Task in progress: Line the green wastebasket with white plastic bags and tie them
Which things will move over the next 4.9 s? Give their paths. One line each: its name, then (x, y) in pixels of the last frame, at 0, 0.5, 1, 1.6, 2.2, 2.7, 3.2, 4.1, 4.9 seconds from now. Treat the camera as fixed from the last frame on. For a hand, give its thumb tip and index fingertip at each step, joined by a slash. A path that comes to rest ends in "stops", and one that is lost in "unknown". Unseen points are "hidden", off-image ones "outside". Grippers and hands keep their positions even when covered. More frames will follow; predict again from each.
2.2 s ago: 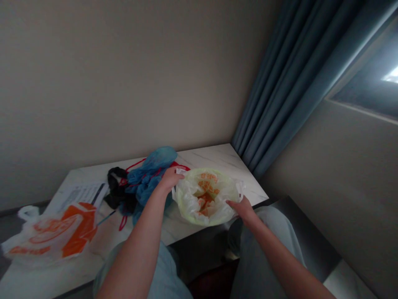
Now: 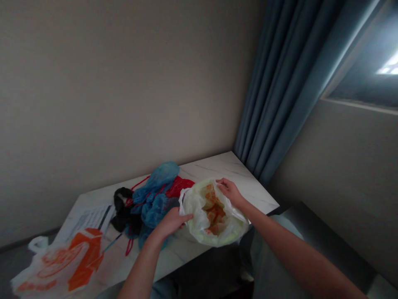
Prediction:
white plastic bag with orange print: (213, 213) (217, 211) (218, 206) (219, 208) (217, 210) (216, 211) (215, 208) (216, 202) (217, 211)
left hand: (195, 215)/(191, 217) (192, 210)/(191, 214) (186, 202)/(186, 207) (187, 203)/(185, 205) (179, 203)/(181, 204) (182, 201)/(190, 207) (175, 195)/(172, 199) (176, 190)/(166, 182) (206, 192)/(208, 190)
right hand: (217, 185)/(217, 188) (230, 179)/(226, 182) (246, 174)/(243, 178) (256, 200)/(258, 208) (269, 194)/(268, 187) (259, 202)/(261, 212) (270, 196)/(268, 188) (267, 184)/(260, 186) (227, 183)/(223, 182)

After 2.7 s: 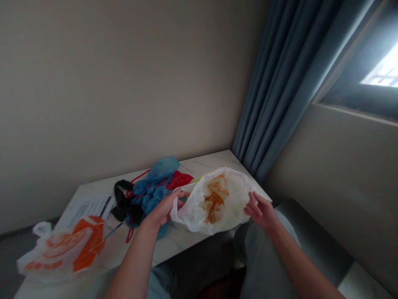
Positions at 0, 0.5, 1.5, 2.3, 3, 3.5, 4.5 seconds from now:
white plastic bag with orange print: (214, 200) (213, 199) (214, 193) (214, 201) (215, 210) (215, 209) (211, 208)
left hand: (183, 191)/(189, 197) (176, 186)/(173, 189) (178, 180)/(168, 173) (206, 184)/(207, 182) (213, 191)/(213, 179) (211, 187)/(210, 188) (205, 187)/(206, 184)
right hand: (252, 193)/(254, 202) (263, 189)/(262, 182) (261, 178)/(255, 180) (224, 176)/(221, 175) (213, 184)/(210, 189) (213, 183)/(214, 182) (210, 196)/(208, 188)

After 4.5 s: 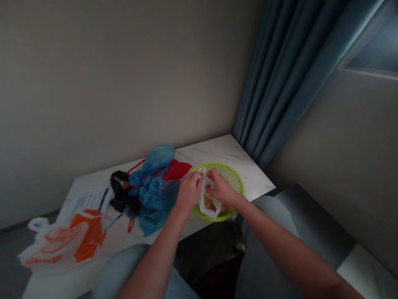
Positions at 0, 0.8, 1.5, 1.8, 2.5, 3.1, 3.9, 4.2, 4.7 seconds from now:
white plastic bag with orange print: (210, 200) (209, 201) (204, 196) (206, 196) (207, 195) (208, 193) (211, 185) stops
left hand: (202, 178)/(204, 174) (205, 185)/(205, 191) (201, 181)/(204, 179) (204, 182)/(206, 179) (201, 185)/(202, 182) (198, 182)/(199, 182) (186, 175)/(183, 175) stops
right hand: (209, 188)/(206, 178) (213, 180)/(211, 179) (205, 184)/(206, 185) (204, 184)/(204, 184) (206, 181)/(208, 182) (209, 179)/(212, 181) (234, 169)/(236, 172) (241, 166)/(243, 169) (236, 165)/(237, 169)

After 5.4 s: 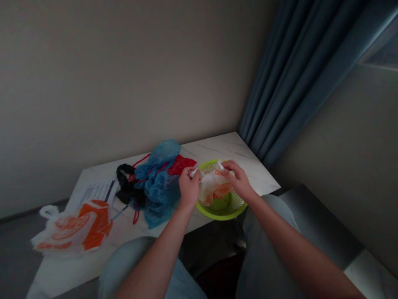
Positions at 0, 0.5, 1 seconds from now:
white plastic bag with orange print: (215, 185) (216, 184) (220, 170)
left hand: (199, 170)/(196, 171) (213, 173)/(210, 169) (206, 153)/(203, 150)
right hand: (225, 171)/(220, 170) (221, 184)/(213, 180) (249, 169)/(245, 170)

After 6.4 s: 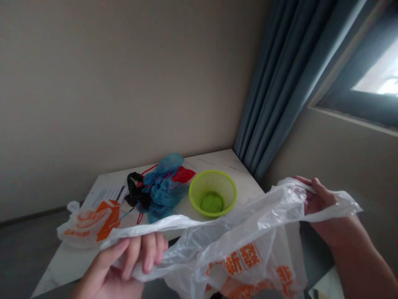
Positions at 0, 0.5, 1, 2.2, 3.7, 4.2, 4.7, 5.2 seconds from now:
white plastic bag with orange print: (239, 249) (224, 199) (216, 193) (206, 193) (211, 193) (211, 192) (211, 192) (212, 188)
left hand: (127, 238)/(130, 278) (179, 227)/(147, 188) (191, 209)/(178, 182) (181, 193)/(161, 185) (201, 171)/(200, 174) (202, 170)/(201, 174) (200, 176)/(199, 180) (194, 185)/(192, 177)
right hand: (310, 179)/(292, 180) (308, 159)/(275, 164) (267, 172)/(252, 173) (233, 179)/(236, 168) (226, 174)/(227, 178) (225, 177)/(225, 179) (228, 177)/(227, 178) (239, 180)/(236, 171)

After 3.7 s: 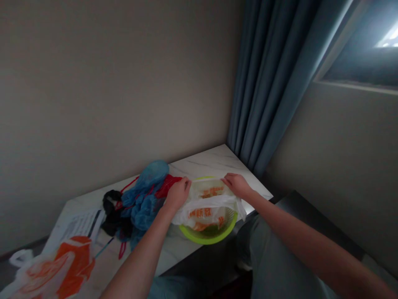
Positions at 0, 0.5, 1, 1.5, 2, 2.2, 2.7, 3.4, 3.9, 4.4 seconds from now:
white plastic bag with orange print: (206, 208) (207, 205) (207, 204) (206, 206) (207, 209) (208, 209) (207, 205) (211, 198) (207, 201) (205, 202)
green plastic wastebasket: (208, 213) (208, 213) (208, 213) (208, 213) (208, 214) (209, 214) (207, 209) (211, 202) (206, 204) (205, 204)
left hand: (190, 182)/(190, 185) (192, 179)/(192, 184) (191, 186)/(191, 191) (182, 205)/(179, 193) (192, 234)/(184, 209) (192, 239)/(184, 212) (194, 238)/(183, 208) (196, 223)/(183, 202) (189, 227)/(178, 216) (191, 230)/(184, 226)
right hand: (222, 180)/(224, 185) (222, 183)/(222, 186) (225, 183)/(224, 184) (239, 190)/(235, 178) (237, 207)/(233, 199) (241, 211)/(233, 200) (239, 210)/(233, 201) (240, 200)/(236, 195) (239, 204)/(238, 207) (235, 213)/(231, 214)

